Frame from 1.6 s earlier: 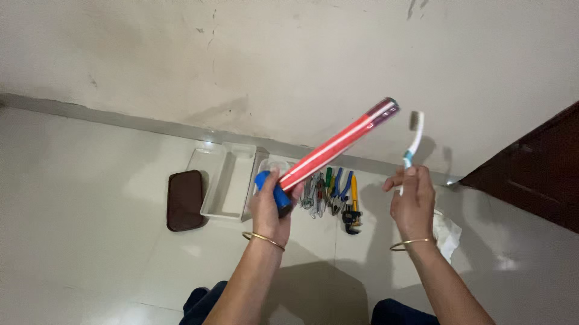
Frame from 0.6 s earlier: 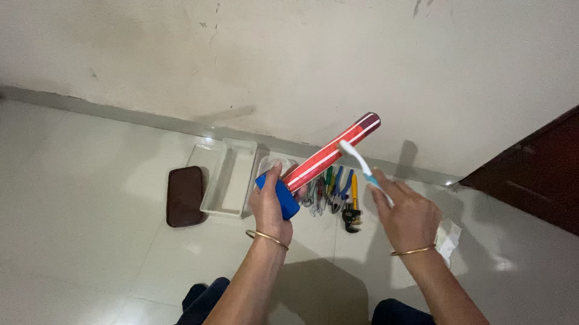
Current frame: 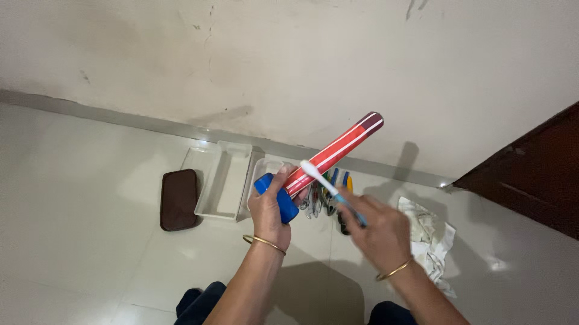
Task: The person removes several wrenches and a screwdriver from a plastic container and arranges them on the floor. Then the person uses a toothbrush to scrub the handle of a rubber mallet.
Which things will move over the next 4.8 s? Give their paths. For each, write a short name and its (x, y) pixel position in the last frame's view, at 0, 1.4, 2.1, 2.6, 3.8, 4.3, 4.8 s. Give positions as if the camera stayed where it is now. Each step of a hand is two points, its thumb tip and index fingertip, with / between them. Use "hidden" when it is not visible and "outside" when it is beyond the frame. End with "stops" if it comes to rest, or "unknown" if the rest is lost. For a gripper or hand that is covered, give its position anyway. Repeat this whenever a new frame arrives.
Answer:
white and blue toothbrush: (335, 193) (317, 215) (336, 206) (327, 211) (381, 177) (342, 197) (348, 195)
left hand: (284, 168)/(286, 171) (278, 166)/(280, 170) (282, 164)/(281, 170) (277, 163)/(280, 169) stops
right hand: (340, 208)/(339, 187) (324, 228)/(323, 208) (340, 221)/(343, 204) (334, 225)/(336, 208) (379, 192)/(384, 184) (347, 211)/(351, 198) (352, 213)/(357, 202)

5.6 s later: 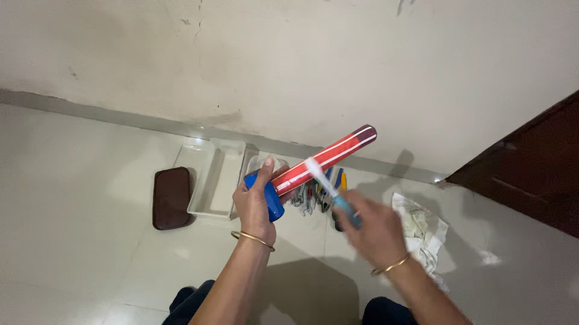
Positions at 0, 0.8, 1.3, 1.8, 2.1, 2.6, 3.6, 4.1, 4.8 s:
white and blue toothbrush: (334, 194) (340, 190) (384, 171) (317, 209) (398, 174) (326, 202) (383, 175) (308, 224) (323, 221)
left hand: (270, 160)/(272, 168) (269, 160)/(272, 169) (271, 163)/(273, 170) (263, 161)/(274, 176) (271, 168)/(277, 181) (258, 173)/(268, 178) (261, 174)/(270, 184) (272, 178)/(279, 185) (272, 179)/(275, 187)
right hand: (336, 212)/(341, 197) (342, 209)/(347, 194) (381, 184)/(388, 180) (322, 225)/(324, 203) (392, 187)/(400, 183) (329, 216)/(334, 202) (379, 188)/(387, 188) (312, 239)/(315, 224) (325, 239)/(326, 222)

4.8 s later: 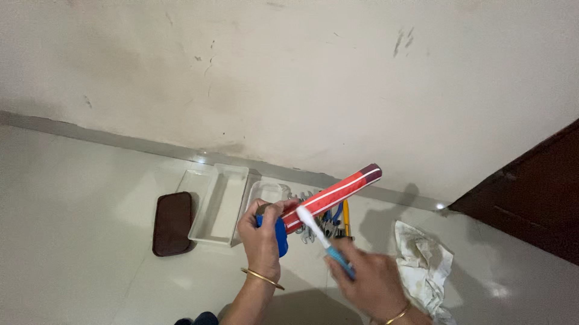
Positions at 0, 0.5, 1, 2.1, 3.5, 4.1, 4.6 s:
mallet with blue head and red handle: (323, 200) (323, 200) (341, 213) (350, 196) (341, 193) (333, 176) (331, 185)
white and blue toothbrush: (327, 246) (398, 199) (388, 219) (389, 207) (328, 230) (315, 241) (399, 193)
left hand: (279, 203)/(282, 212) (274, 204)/(280, 212) (284, 209)/(293, 223) (308, 242)/(297, 225) (264, 197)/(289, 217) (260, 200)/(284, 207) (258, 200)/(281, 212)
right hand: (330, 264)/(330, 247) (391, 208)/(398, 205) (374, 196)/(365, 209) (393, 191)/(368, 197) (335, 247)/(330, 223) (321, 258)/(322, 235) (394, 208)/(404, 194)

